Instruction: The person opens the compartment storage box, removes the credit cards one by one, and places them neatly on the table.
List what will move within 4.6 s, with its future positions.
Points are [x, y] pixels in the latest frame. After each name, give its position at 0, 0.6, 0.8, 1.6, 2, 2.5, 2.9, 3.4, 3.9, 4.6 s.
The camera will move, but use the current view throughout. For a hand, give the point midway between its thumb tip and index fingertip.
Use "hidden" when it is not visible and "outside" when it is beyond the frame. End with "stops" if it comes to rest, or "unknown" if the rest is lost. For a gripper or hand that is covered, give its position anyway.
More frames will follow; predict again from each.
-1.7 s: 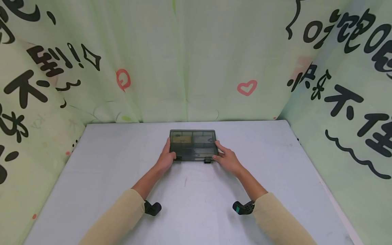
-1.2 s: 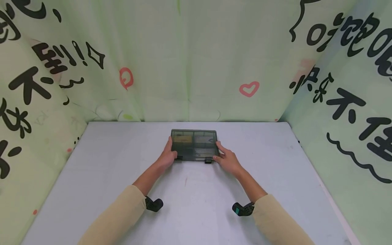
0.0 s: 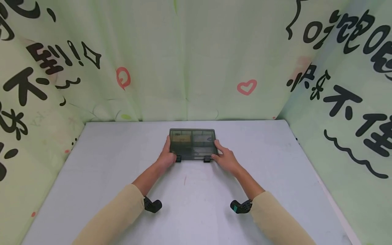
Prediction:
right hand: [219, 147] [218, 146] [219, 148] [220, 146] [222, 140] [223, 130] [222, 124] [220, 120] [218, 121] [218, 134]

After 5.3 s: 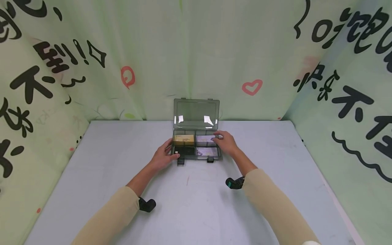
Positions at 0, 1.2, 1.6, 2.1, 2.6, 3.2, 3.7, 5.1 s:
lilac credit card: [206, 138] [206, 139] [206, 139] [206, 137] [206, 138] [208, 137] [211, 133] [227, 135]
right hand: [219, 136] [216, 137] [216, 137] [217, 136] [217, 137] [220, 136] [224, 132] [239, 132]

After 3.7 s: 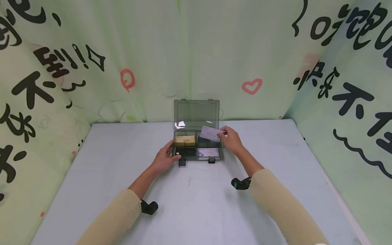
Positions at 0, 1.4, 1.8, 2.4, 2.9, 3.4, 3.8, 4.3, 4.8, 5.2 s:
lilac credit card: [211, 133] [228, 135] [231, 136] [233, 137] [235, 140] stops
right hand: [224, 132] [239, 132] [242, 132] [245, 133] [247, 135] [244, 139] [242, 142] [242, 141] [237, 136] [224, 133]

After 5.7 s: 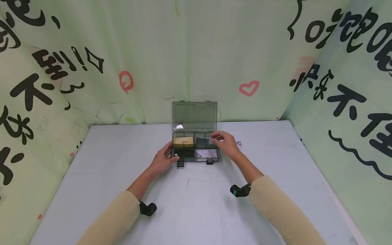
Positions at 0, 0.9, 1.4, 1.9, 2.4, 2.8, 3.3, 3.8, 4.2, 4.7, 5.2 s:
black credit card: [184, 153] [184, 153] [184, 153] [184, 153] [184, 153] [183, 152] [184, 152] [186, 143] [193, 141] [196, 144] [201, 142]
right hand: [216, 138] [204, 146] [197, 149] [194, 151] [194, 152] [194, 150] [196, 149] [199, 142] [204, 139] [208, 139] [214, 138]

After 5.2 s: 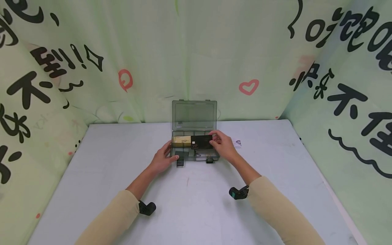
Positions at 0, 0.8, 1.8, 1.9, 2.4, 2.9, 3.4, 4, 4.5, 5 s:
black credit card: [202, 142] [213, 141] [228, 144] [229, 144] [233, 148] [234, 153] stops
right hand: [214, 138] [225, 138] [239, 141] [240, 141] [246, 145] [244, 149] [243, 148] [244, 150] [240, 144] [229, 143]

